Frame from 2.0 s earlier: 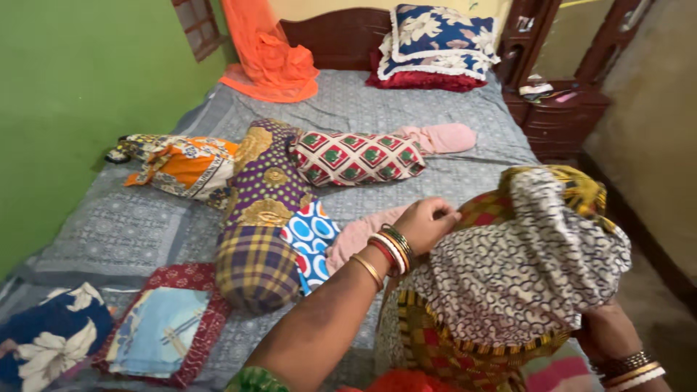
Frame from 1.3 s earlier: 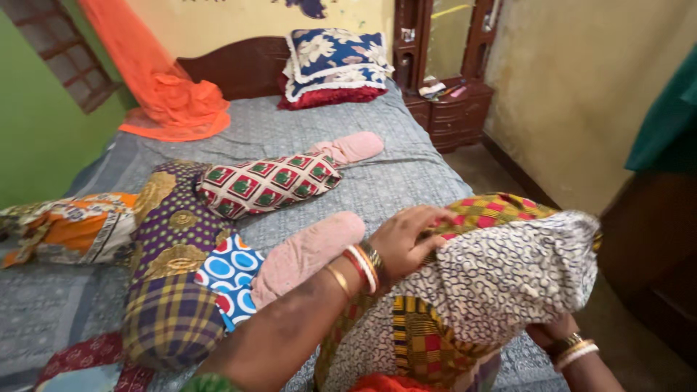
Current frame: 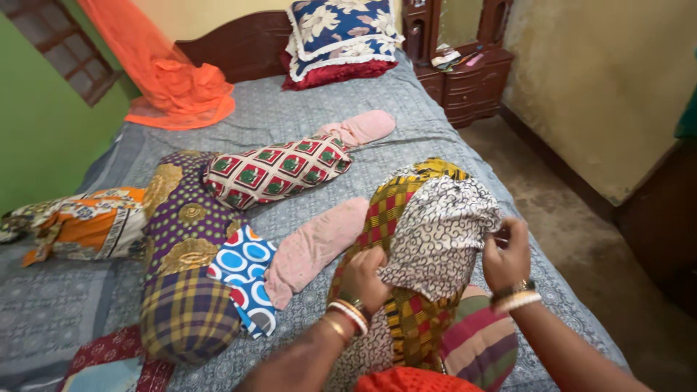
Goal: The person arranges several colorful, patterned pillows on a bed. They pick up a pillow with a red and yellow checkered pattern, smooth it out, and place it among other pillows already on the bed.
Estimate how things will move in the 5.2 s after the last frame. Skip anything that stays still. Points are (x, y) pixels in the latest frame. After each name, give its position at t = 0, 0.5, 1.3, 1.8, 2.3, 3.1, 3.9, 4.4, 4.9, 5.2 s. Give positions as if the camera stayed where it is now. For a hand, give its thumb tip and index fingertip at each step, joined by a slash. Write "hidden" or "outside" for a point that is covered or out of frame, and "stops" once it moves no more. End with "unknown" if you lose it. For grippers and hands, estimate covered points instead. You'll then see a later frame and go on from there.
long bolster pillow with red and yellow checkered cover: (425, 285) (419, 286) (418, 292) (411, 301) (415, 304) (408, 315) (371, 309) (312, 346) (252, 356) (247, 352)
left hand: (388, 272)/(384, 263) (392, 261)/(382, 255) (395, 289)/(380, 262) (351, 225)/(350, 229) (375, 218)/(369, 225) (341, 267)/(341, 267) (292, 320)/(295, 326) (236, 374)/(241, 377) (196, 367)/(184, 357) (202, 366)/(199, 370)
right hand: (486, 236)/(494, 224) (454, 252)/(460, 245) (508, 207)/(509, 209) (455, 209)/(445, 209) (466, 223)/(454, 222) (452, 250)/(440, 249) (414, 305)/(408, 295) (309, 327)/(310, 316) (268, 316)/(269, 307) (244, 307)/(243, 299)

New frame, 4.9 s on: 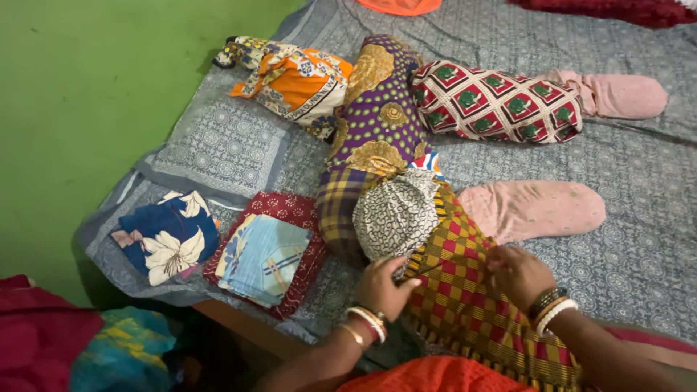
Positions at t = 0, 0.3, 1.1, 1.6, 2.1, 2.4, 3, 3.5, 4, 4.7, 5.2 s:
long bolster pillow with red and yellow checkered cover: (468, 299) (468, 293) (495, 311) (483, 308) (498, 325) (482, 309) (457, 300) (460, 296) (473, 308) (497, 334) (511, 308)
left hand: (417, 279)/(403, 261) (420, 281)/(415, 282) (453, 321)/(447, 320) (420, 285)/(418, 282) (463, 217)/(467, 188) (424, 221)/(409, 208) (397, 239)/(394, 217) (414, 180)/(405, 176) (417, 273)/(433, 221) (407, 270)/(415, 241) (410, 232)/(403, 204)
right hand: (490, 267)/(489, 257) (470, 245)/(467, 235) (513, 289)/(512, 280) (496, 284)/(484, 274) (468, 318)/(460, 282) (488, 265)/(484, 253) (464, 257)/(459, 255) (480, 289)/(483, 301) (491, 289)/(489, 286) (585, 382)/outside outside

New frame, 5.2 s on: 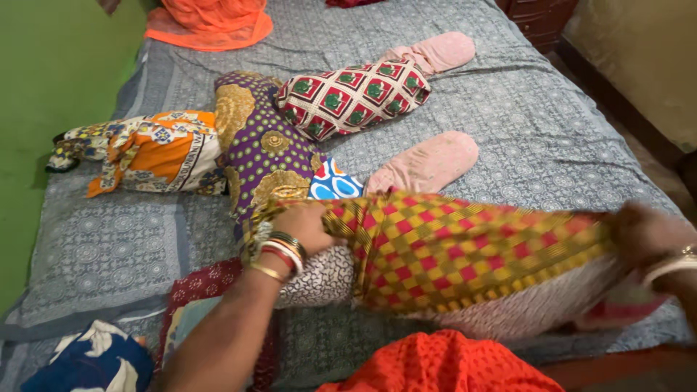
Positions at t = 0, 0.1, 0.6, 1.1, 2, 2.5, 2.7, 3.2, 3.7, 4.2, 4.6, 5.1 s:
long bolster pillow with red and yellow checkered cover: (457, 259) (450, 251) (425, 262) (418, 257) (423, 250) (424, 247) (423, 237) (424, 234) (409, 219) (406, 219) (407, 218) (411, 222)
left hand: (346, 243)/(327, 220) (335, 237)/(321, 212) (331, 252)/(307, 232) (328, 251)/(306, 233) (326, 199)/(326, 196) (309, 312)/(327, 258) (320, 258)/(329, 234) (295, 223)/(296, 199) (303, 221)/(290, 194) (300, 222)/(284, 197) stops
right hand: (606, 219)/(614, 225) (610, 195)/(619, 207) (415, 257)/(432, 258) (394, 243)/(402, 255) (437, 278)/(457, 281) (456, 322)/(470, 258) (447, 296)/(465, 239) (519, 208)/(497, 172) (386, 243)/(389, 229) (370, 249)/(372, 241) (385, 241)/(385, 239) (459, 240)/(462, 238)

